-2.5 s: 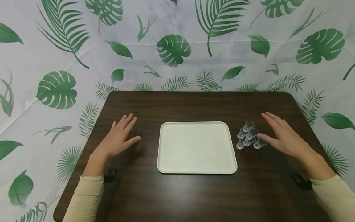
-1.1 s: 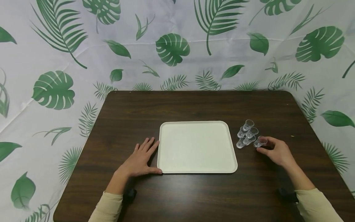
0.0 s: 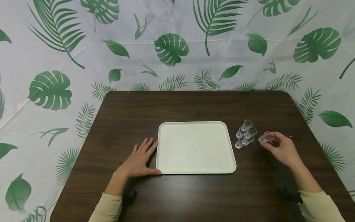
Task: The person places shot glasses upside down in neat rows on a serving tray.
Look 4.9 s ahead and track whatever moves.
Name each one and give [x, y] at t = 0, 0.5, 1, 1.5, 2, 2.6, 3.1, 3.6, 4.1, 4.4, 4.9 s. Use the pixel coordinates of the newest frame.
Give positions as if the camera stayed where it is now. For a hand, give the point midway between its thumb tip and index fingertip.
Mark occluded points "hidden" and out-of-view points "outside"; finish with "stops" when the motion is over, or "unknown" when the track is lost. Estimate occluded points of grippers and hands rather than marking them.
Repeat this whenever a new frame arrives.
clear shot glass: [266, 138] [234, 130] [185, 142] [169, 142] [165, 143] stops
right hand: [265, 139] [236, 132] [188, 140] [170, 140] [165, 142] [165, 141] [169, 140] [195, 132] [257, 125] [263, 134] [251, 142]

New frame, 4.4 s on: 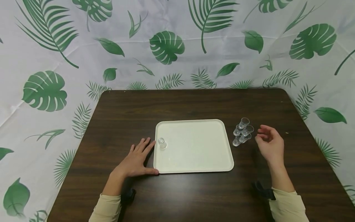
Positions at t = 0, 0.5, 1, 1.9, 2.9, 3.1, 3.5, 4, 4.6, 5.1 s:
clear shot glass: [245, 138] [245, 138] [245, 138] [246, 139] [261, 128] [257, 124] [222, 125] [189, 133] [172, 140] [170, 142]
right hand: [259, 131] [248, 139] [246, 139] [247, 140] [262, 131] [256, 127] [224, 125] [191, 132] [173, 137] [171, 141]

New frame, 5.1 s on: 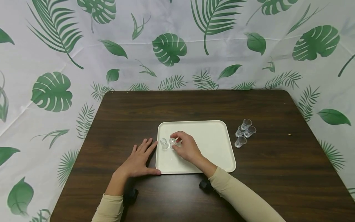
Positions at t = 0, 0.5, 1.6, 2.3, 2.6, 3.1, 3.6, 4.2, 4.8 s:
clear shot glass: [250, 131] [250, 131] [250, 131] [250, 131] [250, 132] [250, 132] [250, 132] [250, 132] [258, 128]
right hand: [173, 142] [174, 141] [230, 126] [259, 130] [253, 132] [250, 134] [250, 133] [250, 134] [256, 130]

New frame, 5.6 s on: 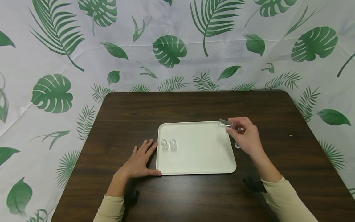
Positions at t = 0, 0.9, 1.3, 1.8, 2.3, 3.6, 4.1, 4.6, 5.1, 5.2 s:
clear shot glass: [227, 125] [193, 139] [185, 141] [183, 143] stops
right hand: [230, 125] [194, 137] [185, 140] [183, 141] [182, 142] [229, 131] [246, 138] [243, 142] [241, 143] [241, 144]

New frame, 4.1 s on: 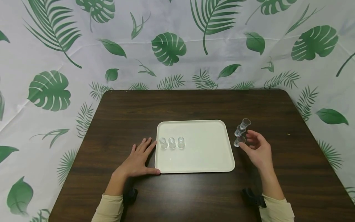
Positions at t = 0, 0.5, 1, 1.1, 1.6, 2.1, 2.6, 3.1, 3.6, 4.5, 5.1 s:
clear shot glass: [239, 141] [239, 141] [239, 142] [239, 141] [241, 141] [244, 139] [245, 133] [234, 129] [204, 136] [190, 142] [190, 142]
right hand: [245, 137] [242, 141] [240, 142] [239, 142] [241, 142] [244, 141] [248, 135] [236, 127] [206, 133] [190, 141] [190, 140]

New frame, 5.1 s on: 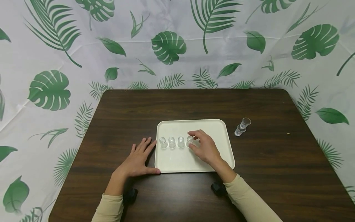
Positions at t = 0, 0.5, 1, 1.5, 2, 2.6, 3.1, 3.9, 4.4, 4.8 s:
clear shot glass: [240, 130] [240, 130] [240, 130] [240, 130] [240, 130] [240, 131] [240, 131] [244, 128] [234, 126] [222, 127]
right hand: [190, 139] [202, 134] [241, 127] [244, 131] [242, 131] [241, 131] [241, 132] [245, 131] [236, 127] [225, 128]

